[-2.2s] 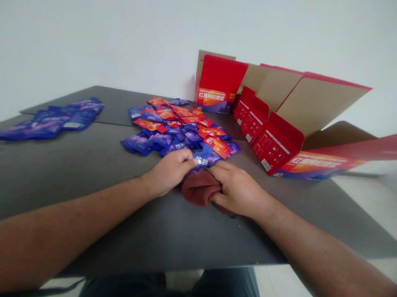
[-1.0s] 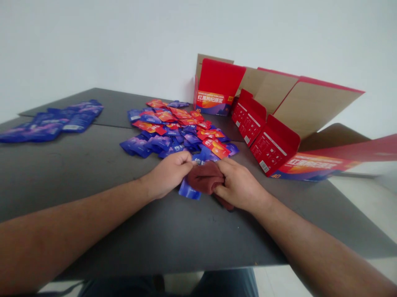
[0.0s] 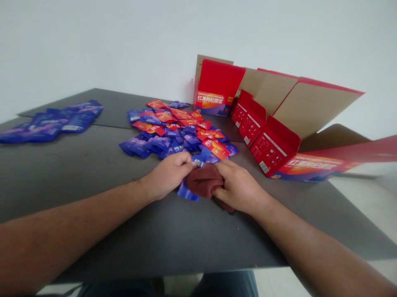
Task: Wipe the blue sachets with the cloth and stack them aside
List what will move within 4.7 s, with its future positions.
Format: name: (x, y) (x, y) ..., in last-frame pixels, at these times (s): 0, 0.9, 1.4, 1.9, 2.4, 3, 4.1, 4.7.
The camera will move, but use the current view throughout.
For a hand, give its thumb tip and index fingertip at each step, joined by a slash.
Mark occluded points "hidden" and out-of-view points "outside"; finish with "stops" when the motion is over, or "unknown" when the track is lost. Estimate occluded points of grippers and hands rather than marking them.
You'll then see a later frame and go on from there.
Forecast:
reddish-brown cloth: (205, 181) (205, 181) (199, 196) (215, 167) (206, 181) (228, 175) (222, 171) (203, 186)
blue sachet: (191, 181) (191, 181) (197, 171) (195, 182) (191, 188) (189, 183) hidden (200, 167)
left hand: (197, 163)/(188, 170) (197, 162)/(187, 169) (197, 164)/(188, 171) (198, 167)/(188, 172) (199, 166)/(188, 171) (203, 167)/(200, 172) unknown
right hand: (216, 187)/(212, 181) (213, 188)/(211, 183) (213, 190)/(210, 185) (218, 177)/(215, 169) (216, 182)/(213, 177) (224, 172)/(217, 165) (216, 169)/(214, 160) (215, 186)/(210, 179)

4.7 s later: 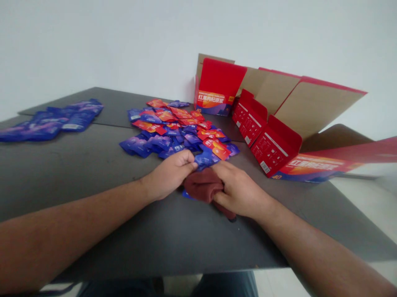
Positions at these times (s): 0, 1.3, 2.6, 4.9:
reddish-brown cloth: (204, 186) (212, 173) (218, 166) hidden
blue sachet: (201, 167) (195, 182) stops
right hand: (216, 185)/(211, 178) (217, 179)/(208, 169) (219, 171)/(210, 162) unknown

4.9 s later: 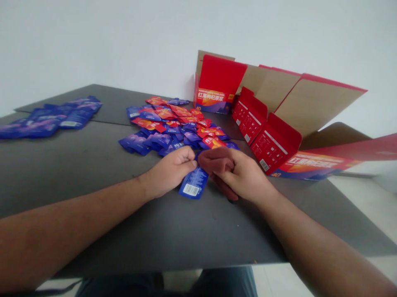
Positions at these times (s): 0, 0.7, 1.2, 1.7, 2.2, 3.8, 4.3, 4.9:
reddish-brown cloth: hidden (220, 163) (221, 161) (214, 167) (194, 193) (209, 177) (210, 178) (208, 174)
blue sachet: (196, 177) (196, 183) (196, 177) (191, 177) (195, 164) hidden (61, 109) (61, 109)

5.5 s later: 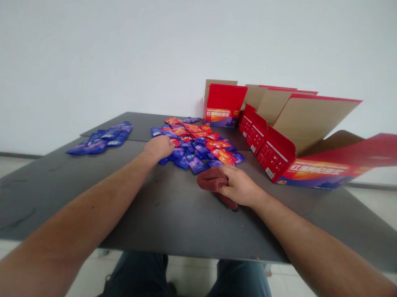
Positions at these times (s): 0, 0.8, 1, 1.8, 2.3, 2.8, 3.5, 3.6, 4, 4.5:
reddish-brown cloth: (213, 181) (213, 183) (213, 183) (221, 178) (226, 175) (213, 185) (209, 194) (217, 178) (215, 179) (211, 190)
blue sachet: (176, 153) (173, 157) (171, 160) (181, 159) (205, 176) (208, 171) stops
left hand: (173, 144)/(168, 148) (174, 153)/(168, 154) (172, 157)/(165, 156) (178, 153)/(173, 151) (203, 167)/(196, 171) (206, 171)/(199, 175) stops

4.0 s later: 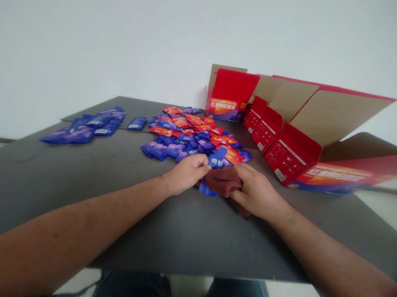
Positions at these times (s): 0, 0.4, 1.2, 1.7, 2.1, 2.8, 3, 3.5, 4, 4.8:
reddish-brown cloth: (223, 181) (219, 194) (222, 186) (225, 179) (220, 189) (219, 195) (226, 179) (219, 195) (225, 181) (219, 191)

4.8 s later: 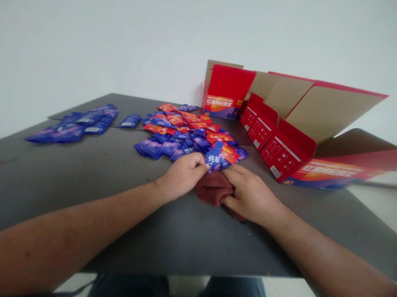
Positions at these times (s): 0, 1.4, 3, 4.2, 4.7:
reddish-brown cloth: (215, 189) (217, 185) (229, 171) (225, 174) (231, 169)
blue sachet: (212, 165) (213, 165) (208, 184) (208, 187) (209, 183)
left hand: (208, 165)/(201, 172) (209, 168)/(201, 172) (210, 175)/(202, 177) stops
right hand: (224, 193)/(222, 188) (228, 187)/(226, 183) (231, 175)/(222, 163) (230, 179)/(220, 167) (232, 173)/(222, 161)

